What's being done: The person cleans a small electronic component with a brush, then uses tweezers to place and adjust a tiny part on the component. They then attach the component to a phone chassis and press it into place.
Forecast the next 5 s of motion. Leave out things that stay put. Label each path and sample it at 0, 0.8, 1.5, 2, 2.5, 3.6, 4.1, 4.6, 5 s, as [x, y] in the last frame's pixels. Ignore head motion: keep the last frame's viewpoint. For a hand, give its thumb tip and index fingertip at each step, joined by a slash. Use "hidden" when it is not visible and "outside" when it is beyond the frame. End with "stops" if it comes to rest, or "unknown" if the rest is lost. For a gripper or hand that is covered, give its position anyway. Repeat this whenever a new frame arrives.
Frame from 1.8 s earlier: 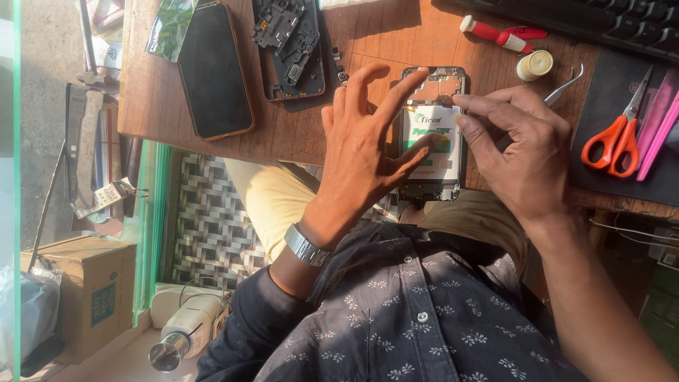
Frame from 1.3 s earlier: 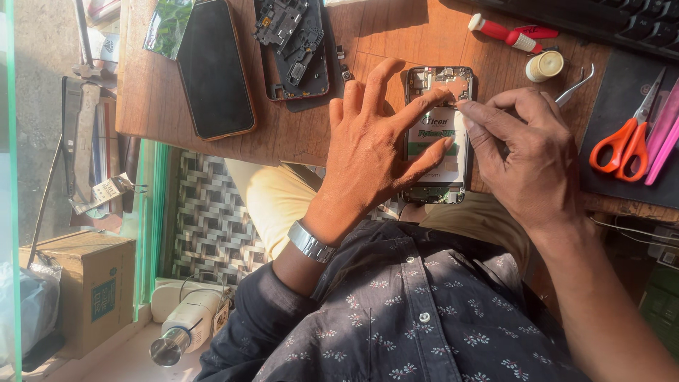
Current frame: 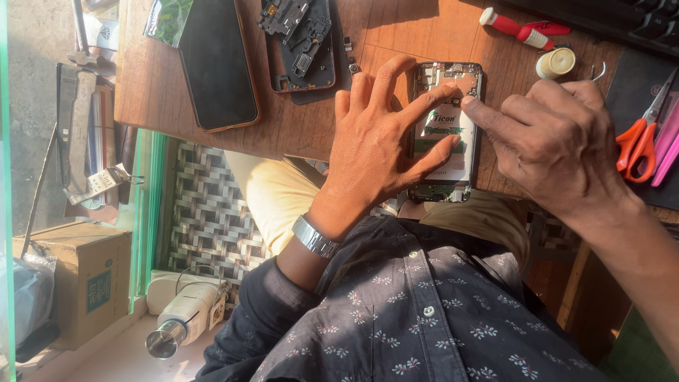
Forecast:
left hand: [455, 142]/[454, 84] [454, 141]/[452, 85] [453, 142]/[451, 84] [458, 142]/[446, 78] [457, 141]/[446, 78] [456, 142]/[430, 65] [454, 151]/[413, 56] stops
right hand: [492, 118]/[470, 108] [484, 118]/[474, 109] [481, 118]/[475, 106] [481, 114]/[467, 107] [477, 112]/[472, 108] [478, 115]/[467, 107] [450, 118]/[446, 106] [464, 113]/[448, 103] [448, 121]/[442, 110]

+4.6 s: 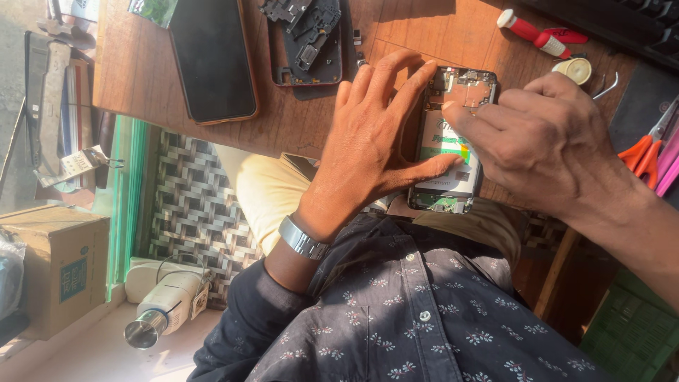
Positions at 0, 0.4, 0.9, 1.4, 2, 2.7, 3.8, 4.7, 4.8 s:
open phone chassis with white battery: [453, 139] [452, 139] [452, 139] [452, 138] [452, 138] [451, 140] [451, 140] [489, 164] [480, 173]
left hand: [459, 162]/[429, 63] [460, 160]/[428, 62] [460, 162]/[429, 61] [436, 157]/[430, 102] [435, 156]/[432, 110] [435, 157]/[424, 114] [424, 154]/[410, 122] [453, 206]/[448, 150] [447, 188]/[446, 140]
right hand: [471, 120]/[456, 109] [454, 127]/[449, 115] [460, 125]/[451, 116] [458, 128]/[450, 112] [449, 127]/[435, 106] [454, 114]/[449, 107] [486, 124]/[492, 105] [505, 162]/[505, 133] [499, 169]/[500, 143]

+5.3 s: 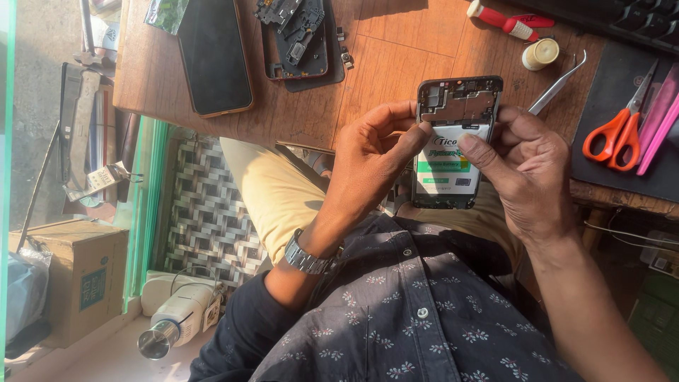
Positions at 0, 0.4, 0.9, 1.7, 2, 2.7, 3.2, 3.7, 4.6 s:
open phone chassis with white battery: [454, 146] [452, 148] [452, 151] [446, 154] [444, 154] [442, 155] [444, 155] [445, 156] [441, 107]
left hand: [425, 130]/[429, 111] [427, 133]/[429, 113] [432, 138]/[427, 113] [451, 141]/[430, 94] [455, 135]/[437, 90] [457, 136]/[440, 94] [459, 138]/[447, 91] [455, 132]/[445, 95] [438, 92]/[420, 52]
right hand: [466, 142]/[467, 116] [471, 134]/[472, 109] [468, 134]/[469, 105] [475, 137]/[469, 109] [475, 136]/[466, 112] [474, 138]/[464, 116] [472, 121]/[461, 110] [470, 109]/[461, 108] [469, 122]/[462, 108]

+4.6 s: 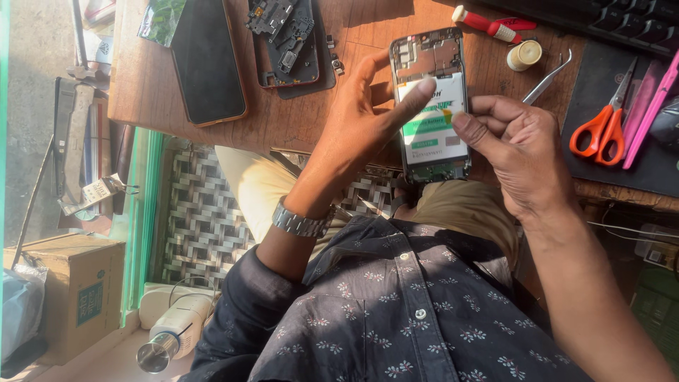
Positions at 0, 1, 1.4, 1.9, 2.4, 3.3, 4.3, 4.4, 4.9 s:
open phone chassis with white battery: [431, 108] [405, 116] [402, 120] [411, 108] [427, 106] [428, 107] [435, 94] [438, 89] [435, 82]
left hand: [426, 94]/[408, 56] [371, 125]/[343, 97] [369, 132]/[338, 90] [375, 110]/[355, 59] [399, 102]/[369, 64] [397, 93]/[369, 67] [411, 105]/[394, 42] [412, 100]/[396, 40] [417, 109]/[401, 71]
right hand: [458, 122]/[451, 108] [469, 122]/[474, 91] [469, 121]/[472, 93] [471, 130]/[480, 106] [444, 173]/[481, 109] [440, 167]/[482, 112] [442, 171]/[480, 117] [462, 158]/[485, 116] [494, 141]/[498, 120]

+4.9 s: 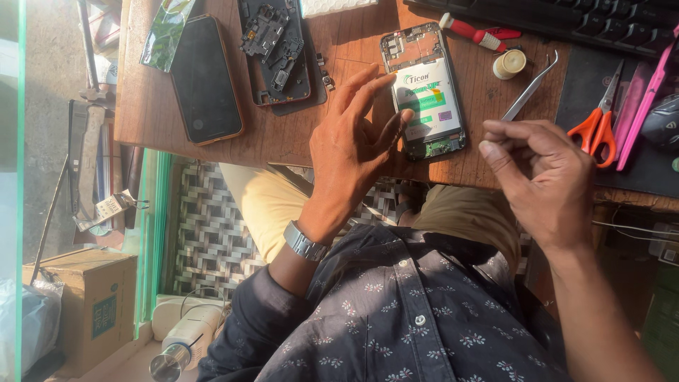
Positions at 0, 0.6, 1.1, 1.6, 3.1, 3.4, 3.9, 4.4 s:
curved metal tweezers: [525, 94] [521, 98] [541, 95] [543, 121] [479, 149] [480, 155] [478, 161] [480, 170]
left hand: [407, 119]/[389, 83] [432, 171]/[420, 115] [424, 166]/[416, 139] [425, 167]/[431, 150] [413, 164]/[417, 148] [423, 167]/[417, 145] stops
right hand: [485, 147]/[488, 126] [507, 105]/[535, 85] [541, 110]/[586, 73] [536, 133]/[557, 120] [489, 159]/[465, 150] [478, 156]/[463, 153] [476, 168]/[476, 161] [481, 175]/[465, 168]

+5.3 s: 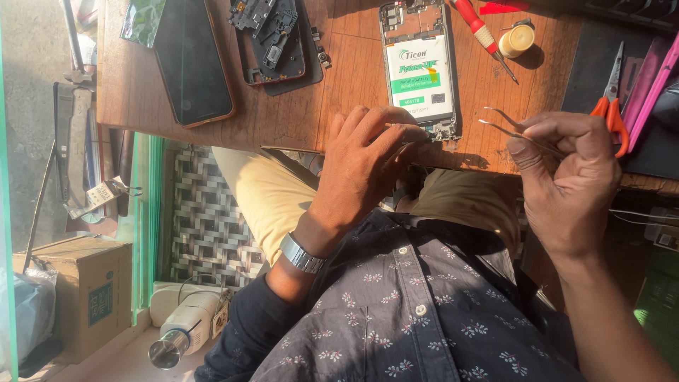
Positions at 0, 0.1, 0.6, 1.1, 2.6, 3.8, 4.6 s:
curved metal tweezers: [520, 133] [514, 132] [500, 142] [493, 155] [501, 142] [502, 150] [480, 183]
small green circuit board: [435, 134] [435, 133] [442, 136] hidden hidden hidden [444, 154]
left hand: [415, 152]/[421, 133] [414, 154]/[421, 133] [429, 149]/[432, 130] [431, 157]/[435, 136] [430, 159]/[444, 131] [431, 163]/[449, 133] [427, 152]/[428, 128]
right hand: [506, 142]/[526, 138] [502, 136]/[519, 135] [471, 149]/[485, 117] [473, 148]/[477, 133] [476, 149]/[473, 131] [476, 158]/[475, 134] [464, 161]/[464, 142]

